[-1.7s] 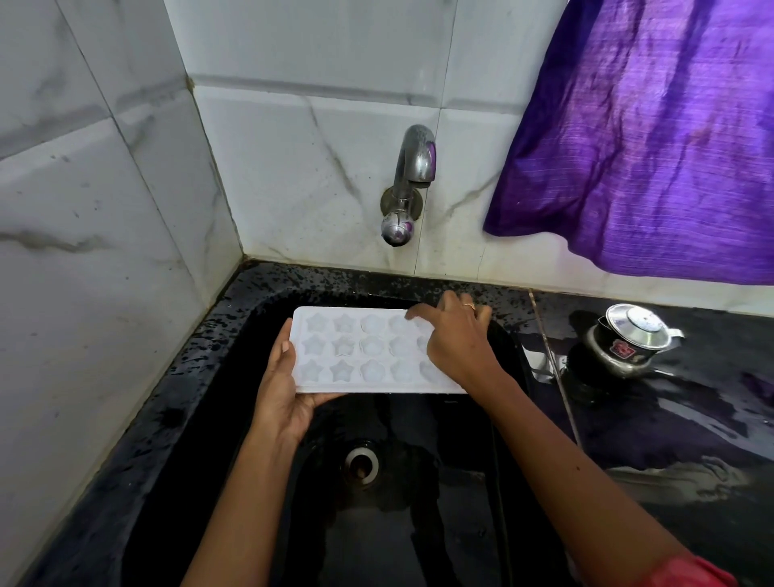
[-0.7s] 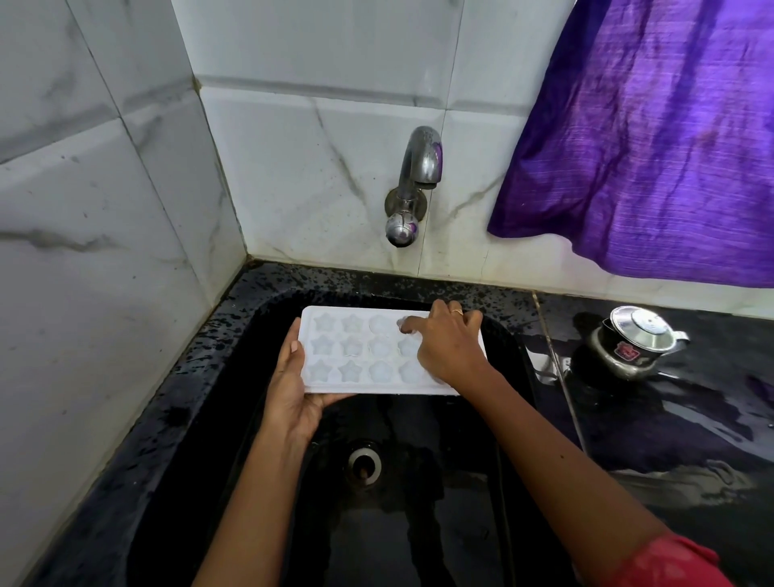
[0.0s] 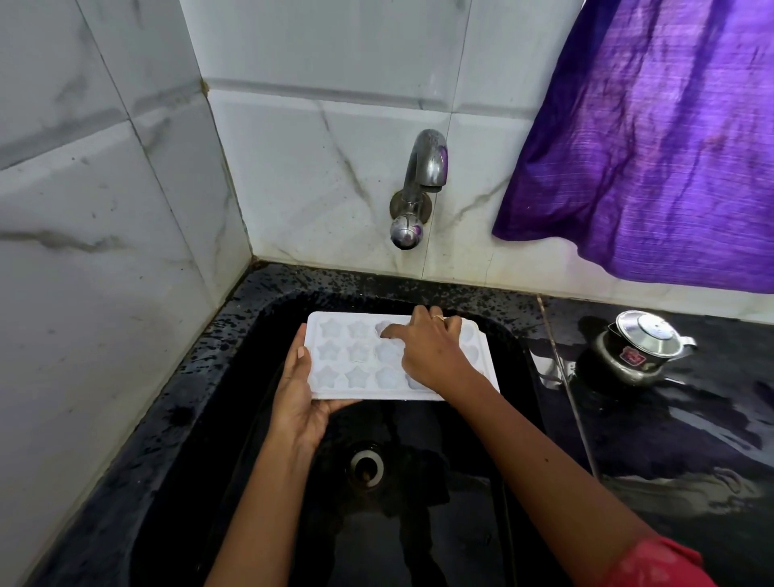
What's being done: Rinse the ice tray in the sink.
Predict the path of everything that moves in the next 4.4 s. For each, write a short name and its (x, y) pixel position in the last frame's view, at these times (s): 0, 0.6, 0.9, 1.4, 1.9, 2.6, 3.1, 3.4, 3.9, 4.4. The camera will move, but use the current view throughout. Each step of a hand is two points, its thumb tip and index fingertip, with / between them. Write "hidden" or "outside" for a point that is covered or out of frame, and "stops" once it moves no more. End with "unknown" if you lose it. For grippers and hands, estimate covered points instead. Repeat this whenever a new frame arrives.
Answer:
white ice tray: (399, 357) (405, 359) (408, 357) (408, 359) (409, 359) (407, 360) (393, 355) (390, 357) (382, 357) (381, 353)
left hand: (307, 341)/(314, 322) (312, 339)/(322, 321) (315, 339)/(323, 321) (314, 340)/(321, 320) (317, 342)/(323, 322) (317, 344)/(322, 322) (298, 341)/(306, 321) (299, 342)/(307, 324) (288, 343)/(297, 325) (288, 334)/(299, 317)
right hand: (416, 341)/(375, 321) (421, 338)/(388, 319) (397, 338)/(362, 316) (391, 332)/(360, 323) (395, 331)/(364, 314) (361, 333)/(331, 322) (420, 339)/(374, 305) (503, 372)/(459, 348) (481, 360)/(447, 343) (470, 354)/(447, 332)

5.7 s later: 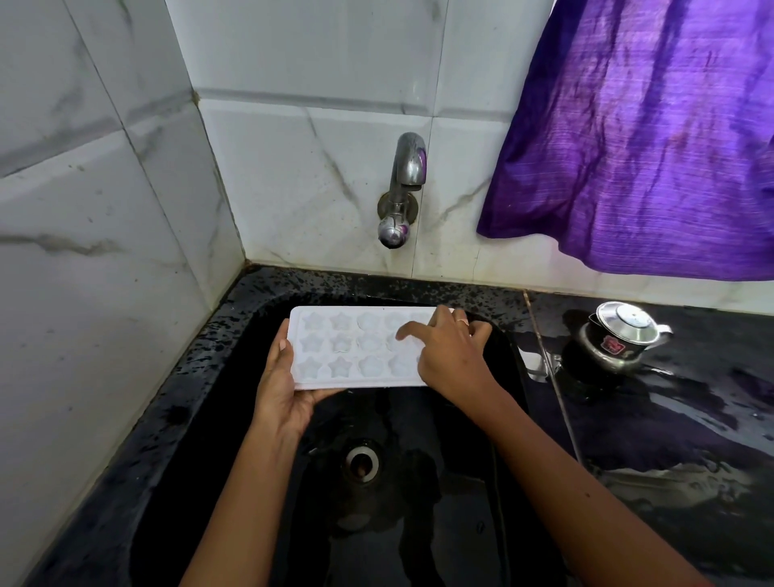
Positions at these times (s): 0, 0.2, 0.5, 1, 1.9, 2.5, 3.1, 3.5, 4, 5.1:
left hand: (289, 331)/(301, 316) (289, 329)/(301, 315) (285, 333)/(296, 316) (288, 332)/(299, 318) (293, 332)/(304, 316) (298, 336)/(307, 317) (297, 335)/(305, 316) (297, 339)/(304, 319) (299, 343)/(305, 322) (277, 346)/(288, 326)
right hand: (431, 344)/(395, 326) (426, 350)/(386, 332) (428, 345)/(386, 331) (432, 345)/(390, 330) (404, 353)/(365, 336) (380, 354)/(340, 336) (377, 352)/(339, 334) (362, 352)/(323, 327) (343, 355)/(313, 341) (480, 384)/(437, 354)

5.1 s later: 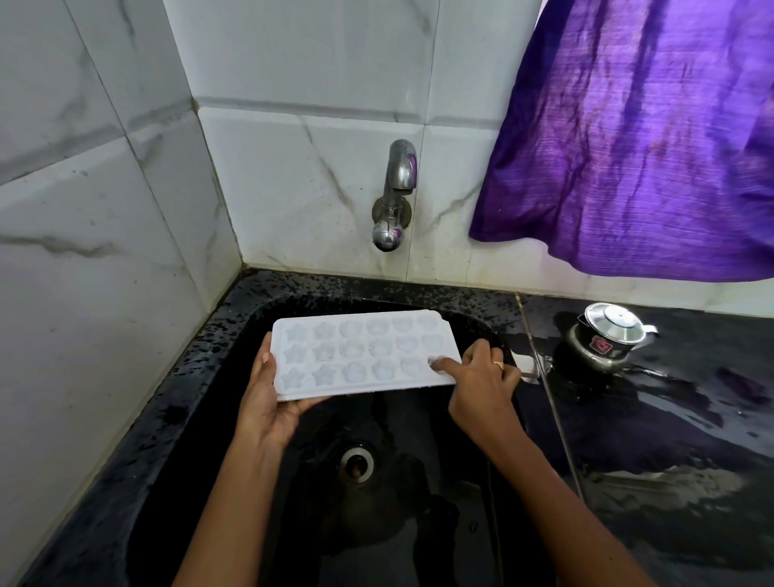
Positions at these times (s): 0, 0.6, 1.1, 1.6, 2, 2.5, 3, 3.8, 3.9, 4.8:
right hand: (471, 382)/(429, 353) (470, 385)/(426, 354) (449, 374)/(409, 350) (443, 380)/(403, 360) (437, 377)/(397, 354) (419, 381)/(378, 353) (421, 383)/(381, 356) (397, 388)/(351, 357) (393, 387)/(349, 359) (397, 381)/(353, 350)

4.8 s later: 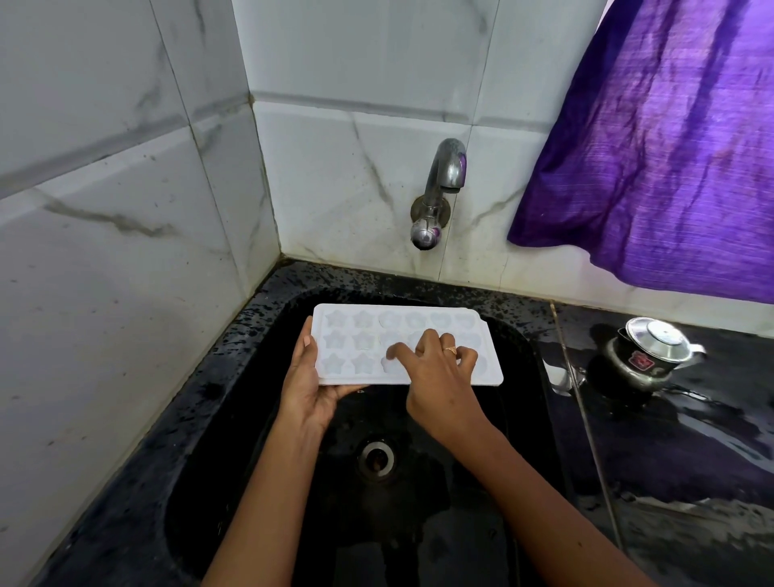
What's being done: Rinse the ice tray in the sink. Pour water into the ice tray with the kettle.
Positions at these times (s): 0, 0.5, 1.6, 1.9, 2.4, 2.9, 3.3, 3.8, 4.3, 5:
white ice tray: (404, 345) (406, 348) (406, 347) (409, 348) (402, 351) (412, 365) (410, 362) (421, 364) (496, 407) (671, 466)
left hand: (311, 330)/(325, 313) (314, 335)/(323, 316) (313, 334)/(321, 314) (314, 335)/(322, 316) (309, 339)/(329, 333) (327, 360)/(338, 348) (323, 368)/(325, 353) (328, 370)/(335, 360) (403, 392)/(401, 373) (576, 448)/(586, 424)
right hand: (429, 378)/(387, 343) (396, 376)/(354, 356) (363, 377)/(324, 355) (357, 376)/(327, 355) (462, 337)/(456, 304) (494, 377)/(495, 354) (496, 382)/(500, 363) (518, 382)/(516, 371) (586, 425)/(582, 389) (766, 491)/(746, 457)

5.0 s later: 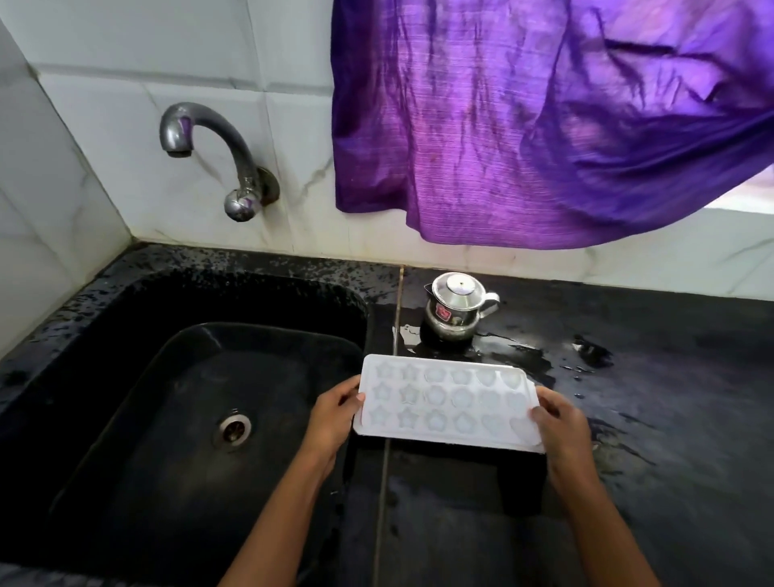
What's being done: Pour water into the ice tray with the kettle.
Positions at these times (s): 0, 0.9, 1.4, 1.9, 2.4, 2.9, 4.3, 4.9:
small steel kettle: (456, 306) (456, 306) (457, 304) (496, 300) (556, 356) (582, 396) stops
left hand: (364, 396)/(375, 373) (424, 316)/(402, 296) (446, 304)/(438, 286) (477, 298)/(473, 272) (432, 377)/(406, 320) (422, 436)/(366, 355) (418, 435)/(367, 361) (418, 436)/(366, 361)
right hand: (530, 416)/(524, 389) (495, 312)/(507, 298) (484, 295)/(481, 299) (540, 279)/(528, 283) (608, 327)/(609, 336) (629, 360)/(631, 374) stops

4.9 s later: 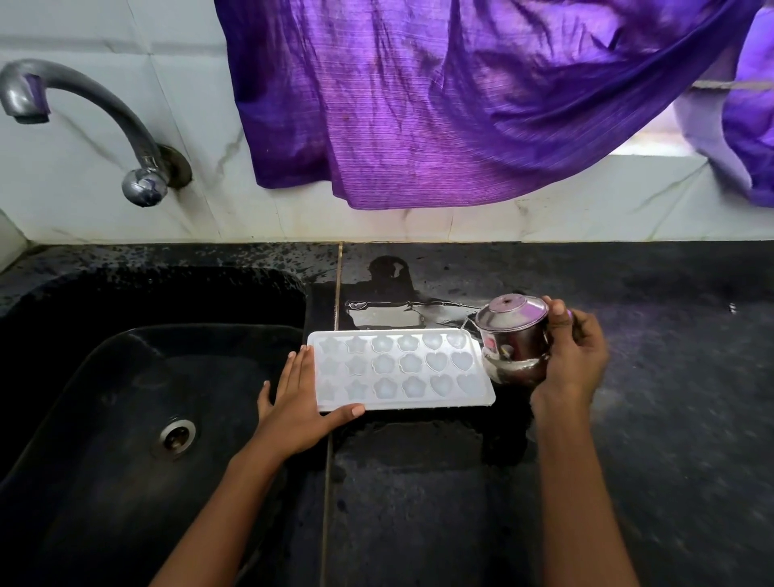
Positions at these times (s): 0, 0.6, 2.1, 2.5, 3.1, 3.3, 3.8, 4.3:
small steel kettle: (515, 339) (489, 339) (489, 339) (478, 335) (461, 336) stops
right hand: (553, 299)/(555, 312) (521, 289)/(524, 301) (520, 290)/(526, 300) (514, 287)/(517, 296) (483, 285)/(489, 295) (484, 283)/(488, 293) (485, 281)/(491, 292) (496, 286)/(498, 295)

